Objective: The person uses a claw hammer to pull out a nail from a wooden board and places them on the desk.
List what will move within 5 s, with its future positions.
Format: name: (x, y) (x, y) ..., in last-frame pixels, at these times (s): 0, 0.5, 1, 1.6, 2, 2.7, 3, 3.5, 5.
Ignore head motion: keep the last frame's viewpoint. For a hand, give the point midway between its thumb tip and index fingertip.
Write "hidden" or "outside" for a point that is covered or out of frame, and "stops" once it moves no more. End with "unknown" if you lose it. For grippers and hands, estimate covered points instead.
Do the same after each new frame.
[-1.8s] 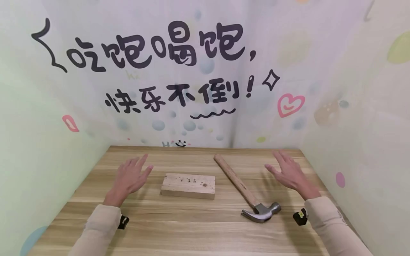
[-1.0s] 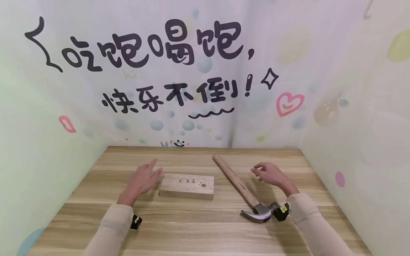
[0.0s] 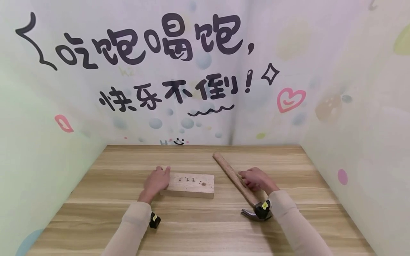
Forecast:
wooden board: (188, 185) (188, 185) (188, 184) (192, 186) (198, 190) (202, 198) stops
claw hammer with wooden handle: (243, 188) (243, 188) (243, 188) (243, 188) (243, 188) (244, 187) (244, 186) (243, 187) (252, 181)
left hand: (164, 169) (168, 169) (166, 171) (172, 169) (178, 169) (188, 172) stops

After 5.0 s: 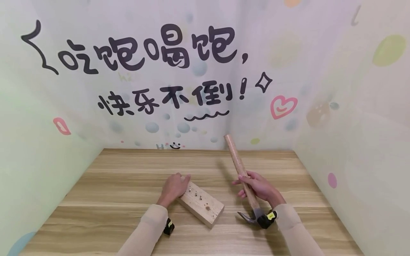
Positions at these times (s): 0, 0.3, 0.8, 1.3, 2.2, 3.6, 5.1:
claw hammer with wooden handle: (246, 184) (249, 180) (260, 179) (251, 171) (218, 167) (204, 168) (209, 169)
left hand: (185, 175) (185, 175) (185, 175) (186, 174) (195, 174) stops
right hand: (237, 177) (241, 175) (251, 174) (242, 169) (208, 168) (194, 169) (200, 174)

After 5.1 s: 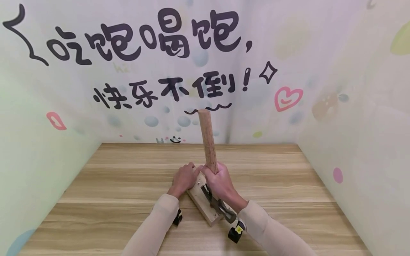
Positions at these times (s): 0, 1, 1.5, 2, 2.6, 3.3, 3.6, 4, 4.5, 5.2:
claw hammer with wooden handle: (211, 166) (233, 180) (239, 175) (241, 167) (245, 161) (244, 162) (243, 163) stops
left hand: (197, 167) (197, 167) (198, 167) (196, 167) (194, 172) (206, 186) (209, 193) (208, 195) stops
right hand: (202, 172) (219, 182) (227, 178) (229, 171) (232, 165) (230, 168) stops

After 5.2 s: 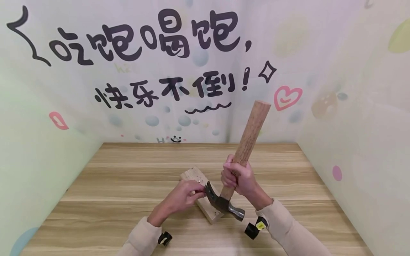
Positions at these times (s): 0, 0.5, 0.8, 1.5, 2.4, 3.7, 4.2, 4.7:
claw hammer with wooden handle: (240, 162) (238, 170) (236, 167) (231, 168) (230, 167) (228, 166) (223, 166) (210, 164)
small metal nail: (206, 188) (193, 175) (188, 175) (176, 182) (169, 190) hidden hidden hidden
left hand: (207, 195) (193, 181) (187, 179) (176, 185) (168, 194) (188, 169) (191, 169) (194, 168)
right hand: (228, 169) (228, 179) (226, 174) (220, 172) (219, 171) (218, 172) (212, 171) (201, 169)

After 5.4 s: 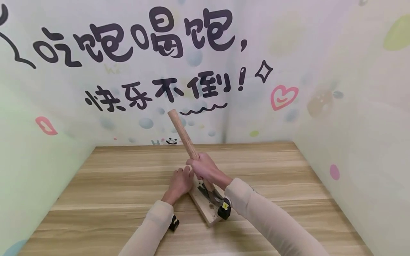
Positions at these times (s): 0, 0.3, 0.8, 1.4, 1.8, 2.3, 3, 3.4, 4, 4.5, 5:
claw hammer with wooden handle: (198, 163) (198, 161) (200, 161) (211, 165) (217, 171) (220, 172) (222, 175) (223, 176) (225, 174) (227, 171) (230, 168)
left hand: (191, 171) (190, 171) (190, 172) (191, 170) (191, 171) (191, 170) (191, 170) (191, 171) (187, 174) (193, 180) (199, 182)
right hand: (189, 165) (190, 164) (191, 164) (199, 169) (206, 175) (207, 175) (209, 177) (210, 178) (212, 177) (214, 175) (217, 173)

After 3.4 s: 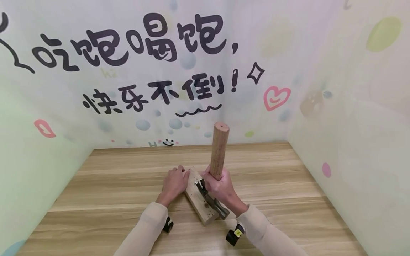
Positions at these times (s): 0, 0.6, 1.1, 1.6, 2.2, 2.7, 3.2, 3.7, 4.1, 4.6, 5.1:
claw hammer with wooden handle: (216, 174) (217, 172) (219, 169) (222, 166) (221, 166) (221, 167) (220, 169) (219, 171) stops
small metal nail: (200, 185) (199, 185) (199, 184) (199, 184) (198, 185) (197, 186) (197, 186) (195, 186) (190, 183) (182, 181) (176, 182)
left hand: (186, 171) (183, 173) (188, 179) (194, 181) (197, 190) (197, 192) (194, 192) (194, 190) (190, 188) (182, 188) (176, 187)

